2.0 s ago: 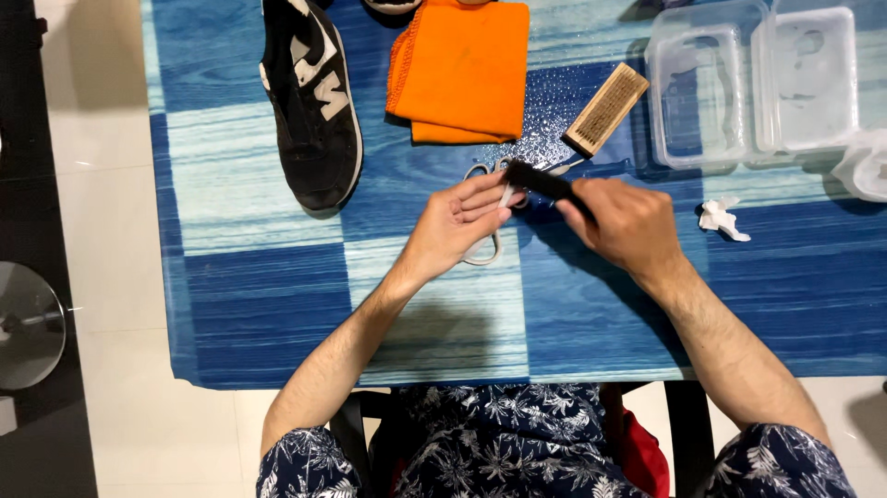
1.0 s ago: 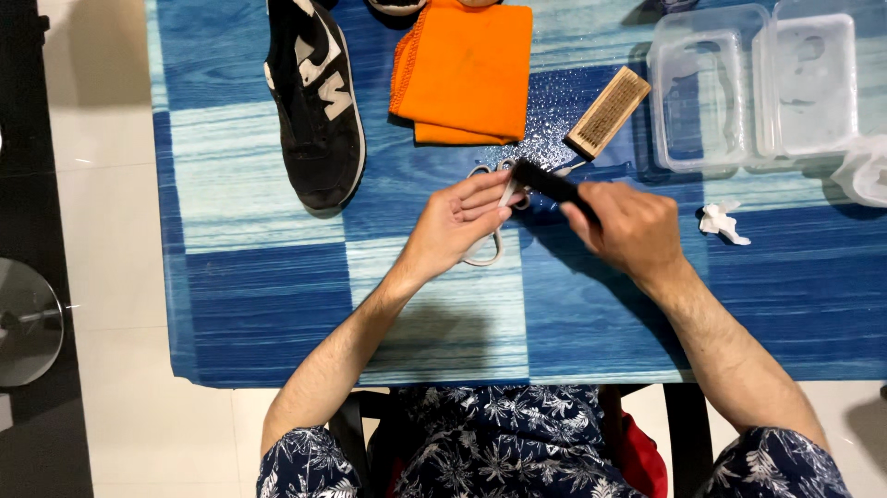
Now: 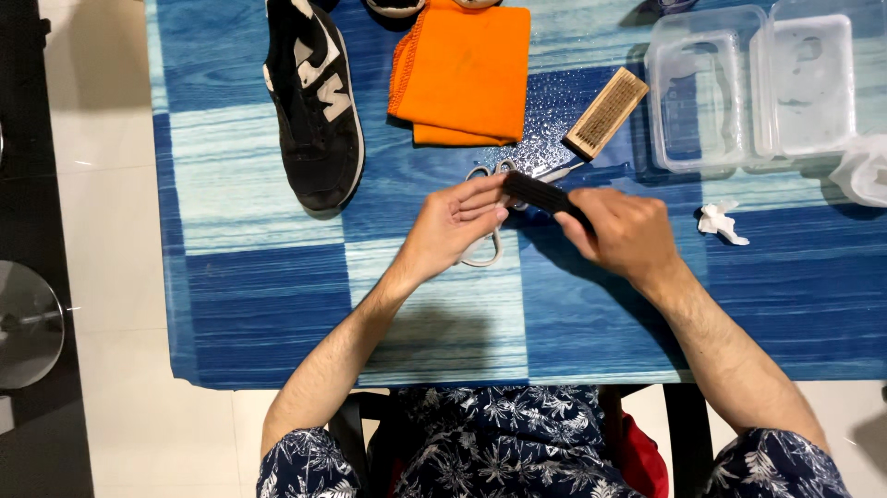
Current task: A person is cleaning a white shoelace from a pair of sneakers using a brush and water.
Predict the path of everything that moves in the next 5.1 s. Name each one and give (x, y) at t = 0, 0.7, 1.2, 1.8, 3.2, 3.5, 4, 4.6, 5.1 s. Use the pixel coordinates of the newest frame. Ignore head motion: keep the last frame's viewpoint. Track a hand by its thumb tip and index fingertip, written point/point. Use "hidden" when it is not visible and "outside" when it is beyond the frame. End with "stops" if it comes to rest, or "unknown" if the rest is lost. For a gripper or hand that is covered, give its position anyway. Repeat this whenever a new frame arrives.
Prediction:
black scrub brush: (549, 198) (566, 180) (584, 167) (605, 180) (871, 99) (866, 79) (862, 101) (856, 117) (851, 114)
white shoelace: (499, 214) (496, 207) (492, 210) (499, 215) (554, 217) (560, 215) stops
left hand: (507, 217)/(508, 172) (507, 211)/(508, 166) (497, 200)/(501, 167) (509, 208)/(517, 173) (576, 202)/(581, 167) (584, 200)/(588, 167) (587, 200)/(591, 171) stops
right hand: (561, 212)/(575, 201) (574, 199)/(588, 182) (599, 183)/(601, 177) (629, 179)/(625, 208) (871, 110)/outside (862, 81)/(886, 91) (860, 102)/(882, 109) (861, 127)/(864, 124) (865, 122)/(864, 122)

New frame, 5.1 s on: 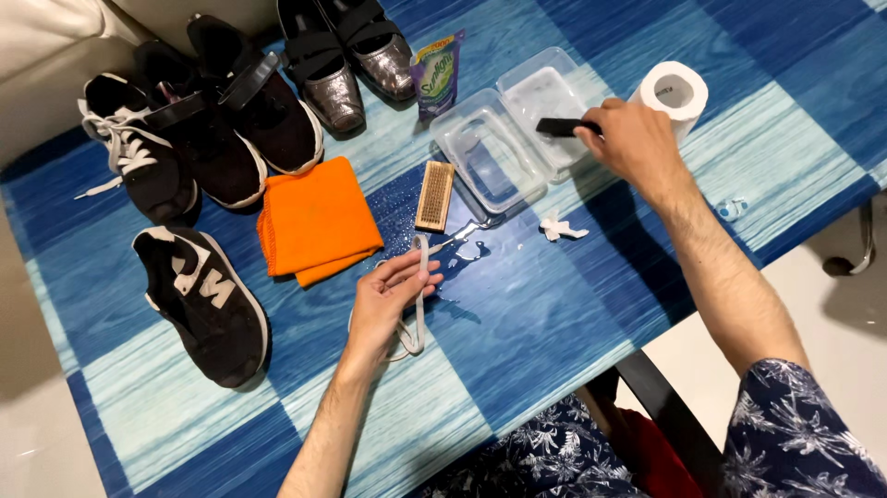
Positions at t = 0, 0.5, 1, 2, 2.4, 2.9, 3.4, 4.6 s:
black scrub brush: (575, 127) (580, 129) (591, 129) (599, 122) (588, 125) (581, 129) (567, 142) (443, 251)
white shoelace: (420, 290) (423, 288) (424, 289) (423, 289) (424, 290) (422, 288) (422, 289) (392, 294)
left hand: (429, 275)/(425, 251) (429, 274)/(427, 253) (431, 274)/(427, 253) (431, 276)/(428, 257) (431, 277)/(428, 259) (430, 276)/(427, 256) (428, 277)/(425, 256) (389, 280)/(382, 253)
right hand: (584, 129)/(587, 127) (585, 129)/(596, 126) (596, 137)/(607, 131) (602, 135)/(613, 130) (590, 139)/(602, 133) (584, 142)/(598, 138) (573, 160)/(578, 152) (453, 251)/(448, 249)

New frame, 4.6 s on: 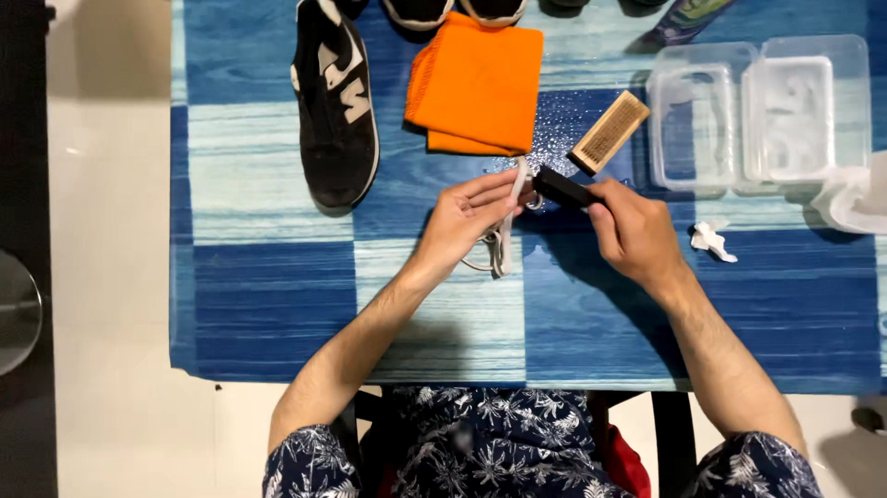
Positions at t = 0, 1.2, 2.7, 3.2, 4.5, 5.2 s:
black scrub brush: (577, 195) (548, 218) (559, 205) (560, 205) (553, 214) (548, 225)
white shoelace: (509, 216) (490, 227) (495, 227) stops
left hand: (516, 201)/(517, 169) (504, 228)/(503, 183) (504, 225)/(504, 182) (509, 227)/(510, 184) stops
right hand: (591, 201)/(581, 196) (560, 229)/(568, 211) (570, 220)/(582, 203) (571, 219)/(581, 203) (560, 226)/(568, 210) (561, 236)/(565, 220)

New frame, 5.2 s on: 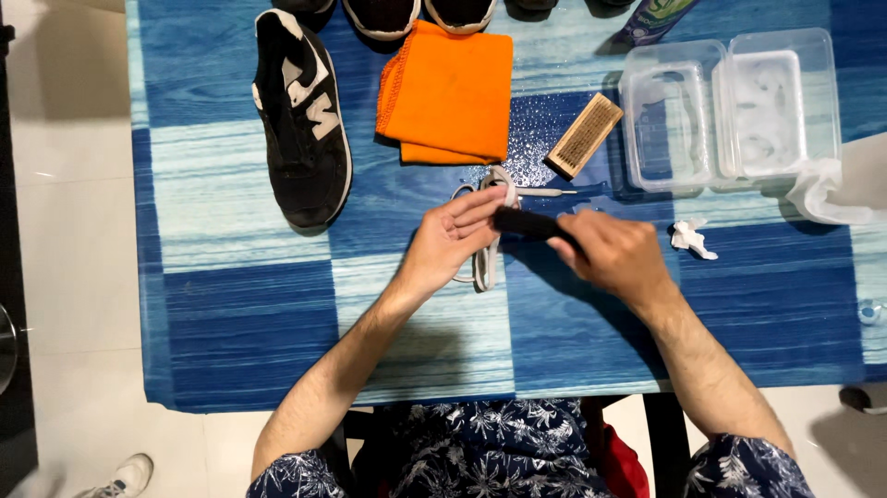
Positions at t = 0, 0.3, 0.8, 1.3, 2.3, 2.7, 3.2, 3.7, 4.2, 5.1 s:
black scrub brush: (543, 227) (542, 223) (545, 224) (543, 224) (542, 225) (554, 210) (548, 213) (543, 225) (545, 225) (564, 197)
right hand: (556, 239)/(560, 222) (554, 234)/(561, 220) (555, 235)/(563, 221) (554, 235)/(561, 222) (555, 239)/(562, 225) (563, 226)/(573, 210) (559, 224)/(567, 213) (555, 236)/(562, 224) (556, 236)/(562, 224) (572, 215)/(582, 201)

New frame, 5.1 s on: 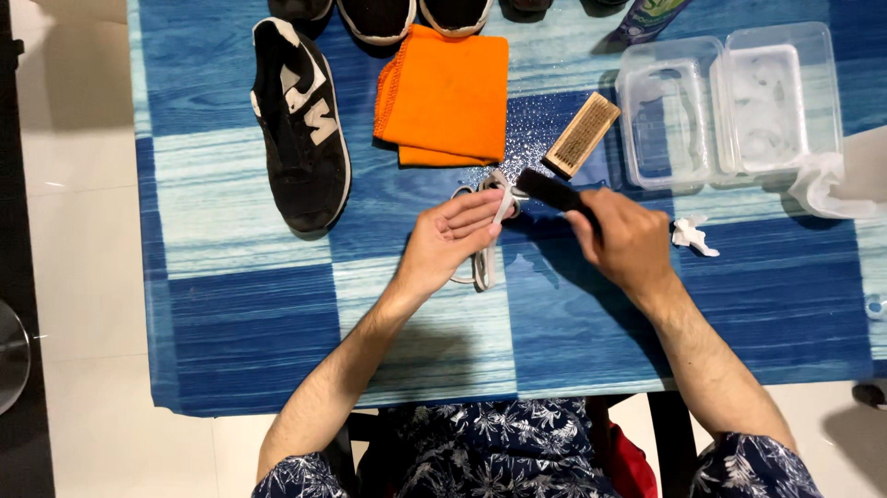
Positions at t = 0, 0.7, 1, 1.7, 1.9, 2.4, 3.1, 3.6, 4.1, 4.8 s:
black scrub brush: (563, 196) (560, 219) (552, 225) (551, 213) (548, 222) (555, 226) (557, 210) (554, 224) (551, 230) (560, 214)
left hand: (504, 232)/(499, 189) (504, 236)/(505, 206) stops
right hand: (571, 215)/(581, 200) (574, 231)/(577, 223) (562, 239)/(569, 223) (562, 229)/(573, 213) (559, 232)/(568, 218) (568, 239)/(576, 224) (568, 226)/(578, 212) (565, 235)/(572, 221) (564, 240)/(570, 225) (573, 230)/(581, 213)

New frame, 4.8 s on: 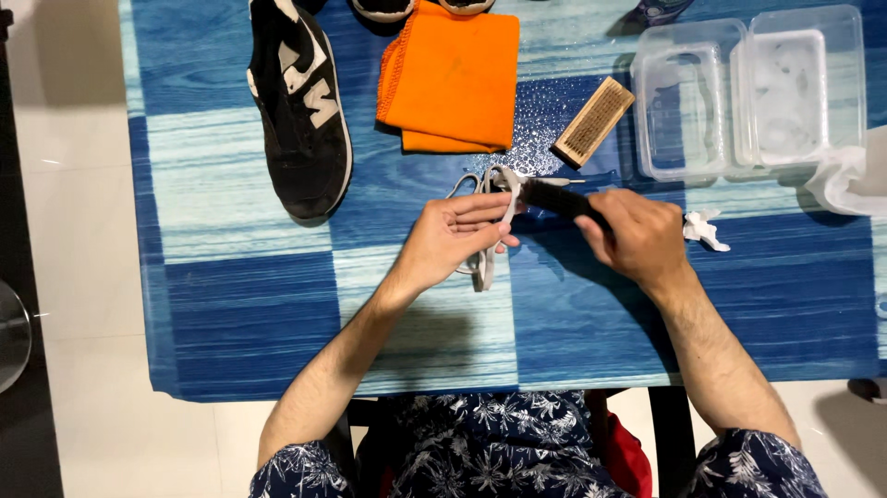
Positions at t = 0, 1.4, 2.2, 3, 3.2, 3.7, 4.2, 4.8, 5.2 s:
black scrub brush: (568, 203) (559, 209) (565, 203) (565, 206) (569, 192) (582, 191) (564, 210) (558, 210) (572, 200)
left hand: (508, 232)/(513, 196) (508, 232)/(511, 190) (510, 231)/(513, 193) (510, 232)/(514, 193) (510, 230)/(515, 192) (499, 215)/(503, 192) (501, 213)/(502, 185) (511, 226)/(515, 194) (515, 230)/(520, 196)

